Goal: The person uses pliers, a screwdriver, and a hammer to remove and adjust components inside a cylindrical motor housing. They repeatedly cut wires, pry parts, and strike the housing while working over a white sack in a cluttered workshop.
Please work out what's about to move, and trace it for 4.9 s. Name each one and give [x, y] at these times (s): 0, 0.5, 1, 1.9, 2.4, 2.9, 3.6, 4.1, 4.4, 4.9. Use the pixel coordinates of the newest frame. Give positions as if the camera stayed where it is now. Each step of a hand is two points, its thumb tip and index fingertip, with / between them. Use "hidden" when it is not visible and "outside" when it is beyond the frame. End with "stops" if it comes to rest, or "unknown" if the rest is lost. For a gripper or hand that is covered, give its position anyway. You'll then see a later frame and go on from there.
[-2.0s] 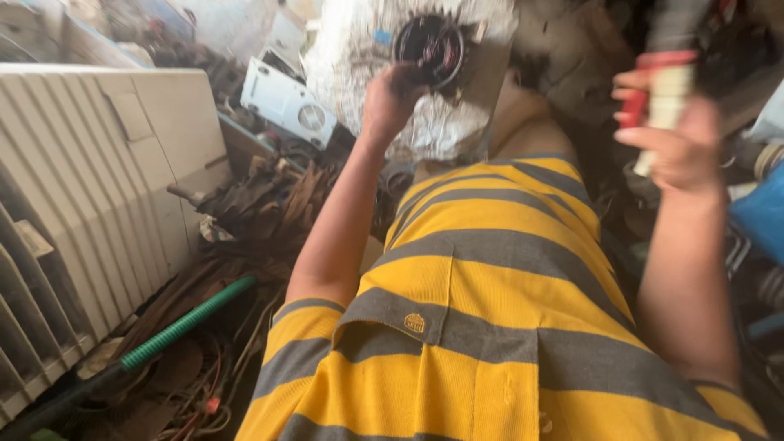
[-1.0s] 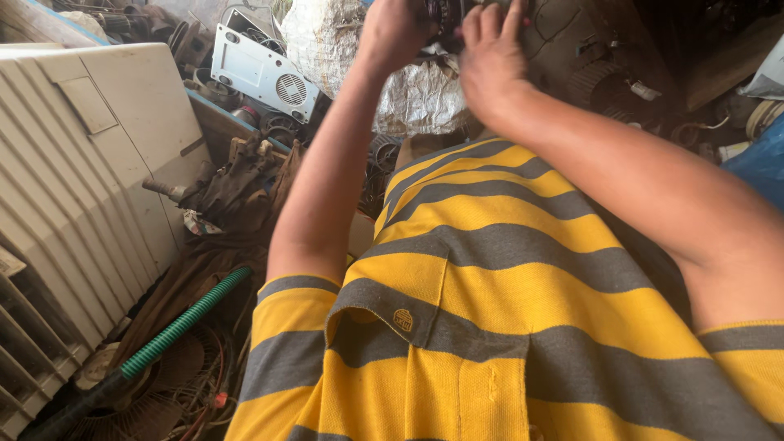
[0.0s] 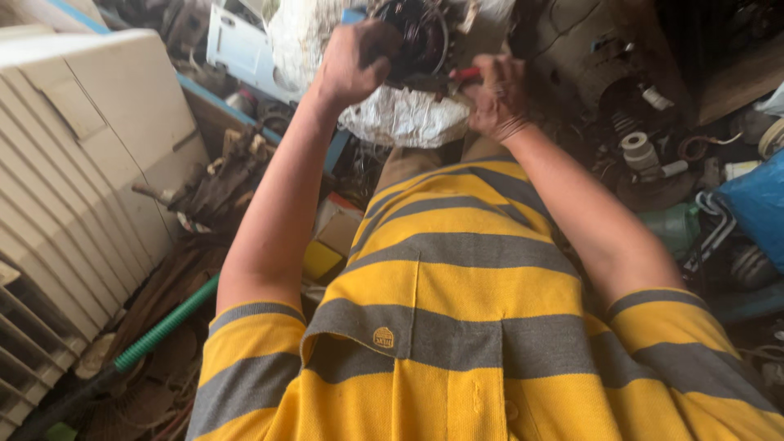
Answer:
finned cylindrical motor housing: [414, 37] [419, 34] [419, 41] [427, 19] [429, 20] [418, 32] [416, 42] [408, 41] [405, 39] [415, 28]
pliers with red and cream handles: [459, 76] [519, 77] [474, 33] [483, 1] [464, 52] [472, 68] outside outside outside hidden
left hand: [382, 65]/[393, 45] [403, 22]/outside [426, 12]/[433, 3] [443, 27]/outside [425, 50]/outside [410, 54]/[402, 12] [409, 5]/[398, 6] [386, 14]/[377, 18] [379, 25]/[365, 23] outside
right hand: [468, 98]/[456, 84] [514, 134]/[507, 99] [495, 80]/[489, 39] [509, 48]/[499, 16] [460, 88]/[467, 73] [483, 86]/[478, 78] outside outside outside outside

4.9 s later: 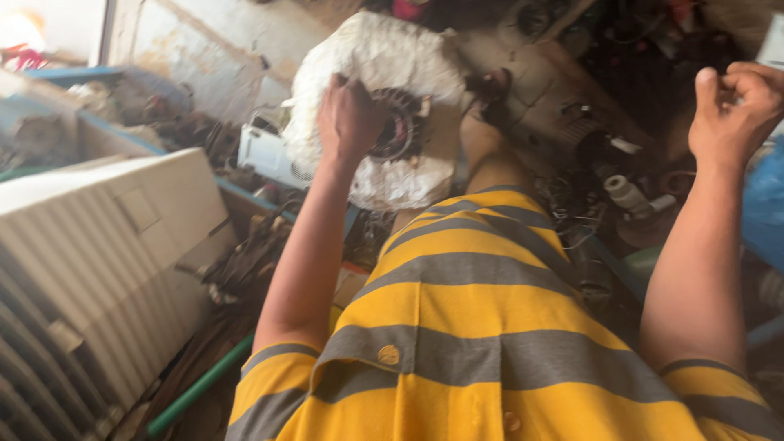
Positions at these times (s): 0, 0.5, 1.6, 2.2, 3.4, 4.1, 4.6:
finned cylindrical motor housing: [394, 123] [389, 118] [384, 137] [388, 180] [396, 172] [413, 173] [438, 181]
left hand: [378, 105]/[365, 103] [420, 138]/[405, 112] [353, 112]/[351, 139] [348, 180]/[345, 195] [351, 135]/[366, 149] [378, 163]/[381, 175] [433, 197]/[429, 194]
right hand: [704, 84]/[718, 83] [571, 130]/[587, 108] [446, 95]/[402, 139] [425, 174]/[407, 174] [457, 161]/[417, 194] [424, 120]/[425, 116] [401, 149]/[401, 149]

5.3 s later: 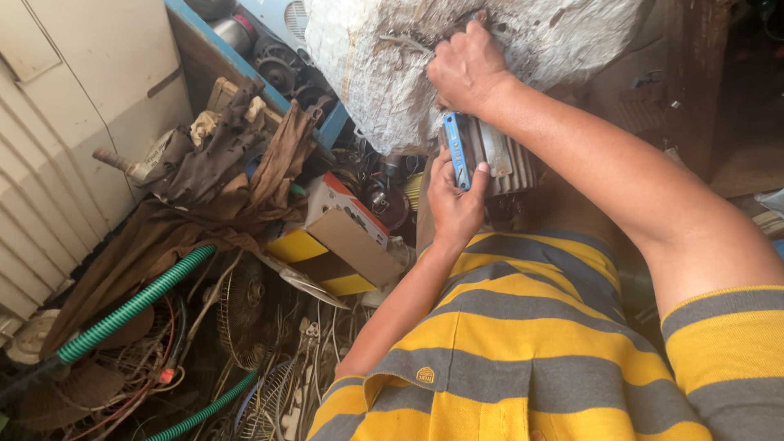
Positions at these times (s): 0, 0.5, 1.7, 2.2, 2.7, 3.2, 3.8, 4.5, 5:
finned cylindrical motor housing: [496, 153] [498, 148] [441, 137] [450, 138] [463, 133] [494, 143] [497, 145] [493, 140] [458, 123]
clump of copper wire scraps: [472, 22] [458, 57] hidden hidden hidden hidden hidden hidden hidden
left hand: [482, 166]/[478, 163] [487, 163]/[481, 157] [412, 96]/[417, 99] [415, 103]/[413, 110] [416, 130]/[421, 121] [462, 144]/[454, 129] [466, 145]/[460, 130] [461, 129]/[456, 122] [420, 86]/[421, 89]
right hand: [442, 104]/[456, 78] [457, 67]/[473, 56] outside outside [484, 50]/[476, 40] [481, 36]/[480, 33] [483, 56]/[486, 56] [545, 23]/[550, 4] outside

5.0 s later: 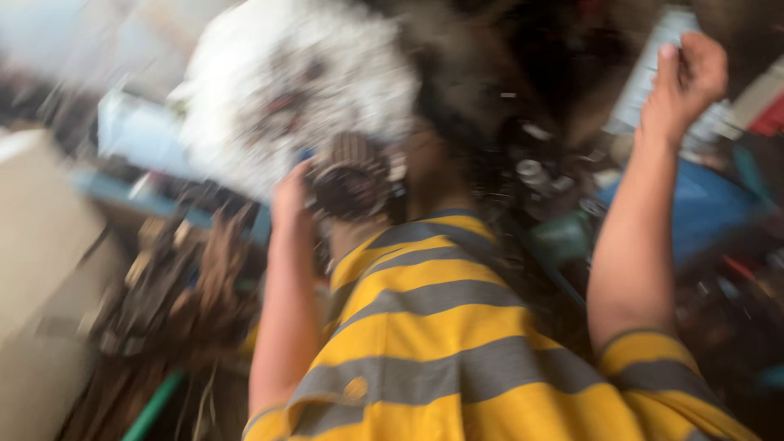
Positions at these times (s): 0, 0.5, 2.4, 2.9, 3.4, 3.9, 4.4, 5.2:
finned cylindrical motor housing: [352, 175] [346, 178] [358, 170] [345, 167] [338, 171] [348, 167] [349, 169] [295, 132]
left hand: [306, 161]/[311, 163] [300, 163]/[302, 167] [317, 155]/[321, 165] [302, 151]/[307, 155] [293, 156]/[297, 159] [308, 147]/[314, 159] [306, 159]/[309, 163] [185, 139]/[233, 133]
right hand: [670, 29]/[691, 21] outside unknown

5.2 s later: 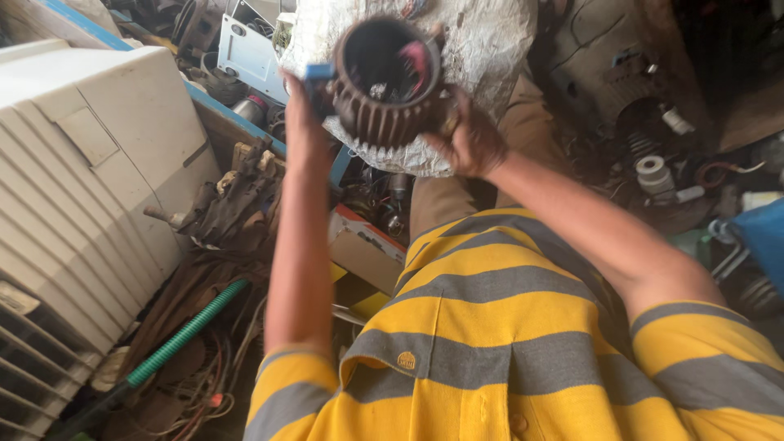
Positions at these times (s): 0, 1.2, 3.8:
finned cylindrical motor housing: [386, 80] [410, 77] hidden
left hand: [281, 70]/[327, 71] [370, 50]/[369, 83] unknown
right hand: [428, 135]/[446, 80] outside unknown

